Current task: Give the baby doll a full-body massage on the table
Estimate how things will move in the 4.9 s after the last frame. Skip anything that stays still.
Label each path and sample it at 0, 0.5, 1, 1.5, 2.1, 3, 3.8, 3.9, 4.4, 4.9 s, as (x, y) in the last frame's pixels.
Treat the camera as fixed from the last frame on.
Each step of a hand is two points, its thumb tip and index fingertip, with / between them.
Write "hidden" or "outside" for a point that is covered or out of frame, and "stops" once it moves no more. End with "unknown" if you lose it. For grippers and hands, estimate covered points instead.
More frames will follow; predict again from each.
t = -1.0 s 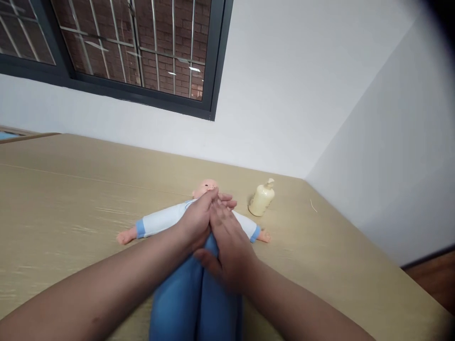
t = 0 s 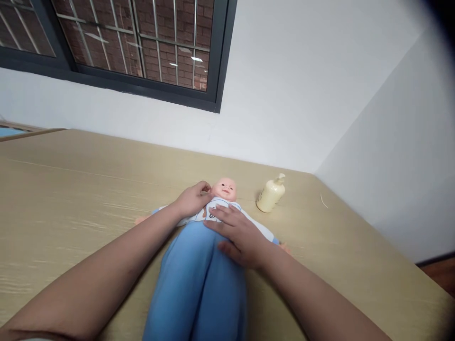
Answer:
baby doll in white top and blue pants: (210, 237) (218, 243) (220, 244) (216, 238) (213, 234) (220, 242) (211, 229) (210, 228) (209, 234) (215, 241)
left hand: (215, 194)/(212, 193) (219, 205)/(222, 200) (217, 270)/(240, 233) (208, 205)/(213, 199) (208, 206)/(216, 200) (217, 257)/(238, 240) (207, 211)/(216, 200) (207, 211)/(215, 200) (204, 210)/(213, 201) (217, 269)/(240, 242)
right hand: (216, 246)/(205, 221) (236, 210)/(230, 205) (235, 214)/(226, 206) (240, 213)/(229, 206) (219, 232)/(209, 215) (234, 211)/(226, 208) (203, 279)/(190, 262) (198, 283)/(188, 254) (231, 212)/(224, 206) (232, 210)/(223, 208)

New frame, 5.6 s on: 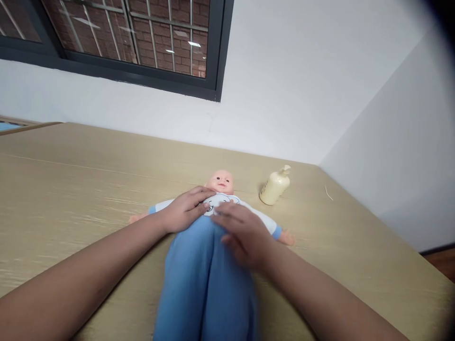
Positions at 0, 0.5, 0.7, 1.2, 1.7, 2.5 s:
baby doll in white top and blue pants: (211, 233) (213, 235) (214, 232) (213, 229) (210, 225) (208, 211)
left hand: (210, 205)/(219, 194) (209, 203)/(219, 194) (203, 203)/(211, 194) (184, 213)/(190, 198) (167, 205)/(171, 193) (159, 188)/(160, 189)
right hand: (220, 241)/(210, 220) (223, 225)/(217, 201) (232, 212)/(228, 198) (250, 228)/(247, 206) (271, 227)/(279, 225) (266, 209)/(268, 215)

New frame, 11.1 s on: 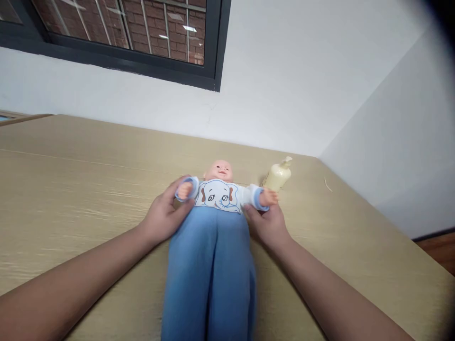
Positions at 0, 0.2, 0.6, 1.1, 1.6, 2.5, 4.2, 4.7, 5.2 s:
left hand: (194, 199)/(191, 181) (174, 182)/(177, 178) (177, 184)/(180, 182) (192, 201)/(189, 193) (190, 210)/(202, 190) (185, 192)/(181, 190) (187, 195)/(180, 191) (186, 212)/(200, 196) (184, 189)/(181, 183)
right hand: (246, 206)/(252, 190) (259, 195)/(260, 187) (259, 194)/(257, 189) (248, 206)/(255, 191) (248, 216)/(234, 195) (254, 200)/(265, 184) (255, 197)/(257, 191) (251, 218)/(235, 200) (258, 197)/(259, 190)

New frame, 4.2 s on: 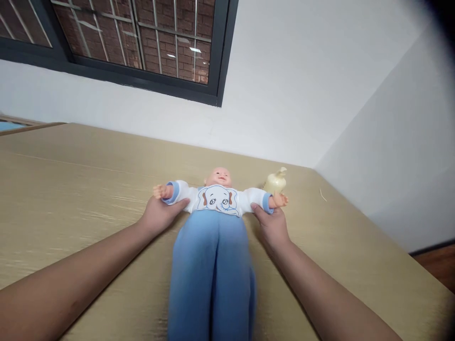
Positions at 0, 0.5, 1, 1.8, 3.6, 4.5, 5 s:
baby doll in white top and blue pants: (215, 227) (214, 236) (213, 227) (213, 229) (214, 227) (214, 231) (211, 219)
left hand: (189, 200)/(182, 196) (187, 217)/(201, 201) (186, 194)/(184, 189) (192, 203)/(189, 194) (193, 199)/(190, 194) (192, 203)/(193, 196) (175, 188)/(179, 187)
right hand: (253, 204)/(255, 198) (249, 224)/(234, 206) (256, 204)/(256, 197) (247, 211)/(253, 195) (252, 206)/(255, 196) (248, 213)/(248, 198) (260, 201)/(259, 198)

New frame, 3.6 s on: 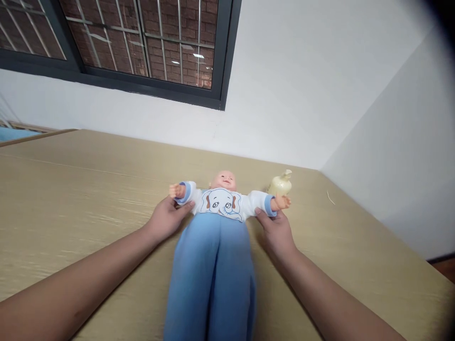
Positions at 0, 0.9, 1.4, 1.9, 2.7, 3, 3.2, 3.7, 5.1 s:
left hand: (197, 202)/(194, 197) (196, 206)/(198, 199) (180, 191)/(184, 190) (195, 204)/(194, 189) (191, 204)/(190, 191) (182, 193)/(181, 189) (181, 193)/(181, 189) (196, 214)/(201, 195) (173, 187)/(172, 180)
right hand: (256, 209)/(259, 199) (252, 217)/(252, 201) (264, 204)/(263, 200) (253, 217)/(258, 197) (252, 217)/(259, 195) (262, 207)/(260, 200) (261, 206)/(259, 200) (248, 226)/(246, 203) (264, 208)/(264, 199)

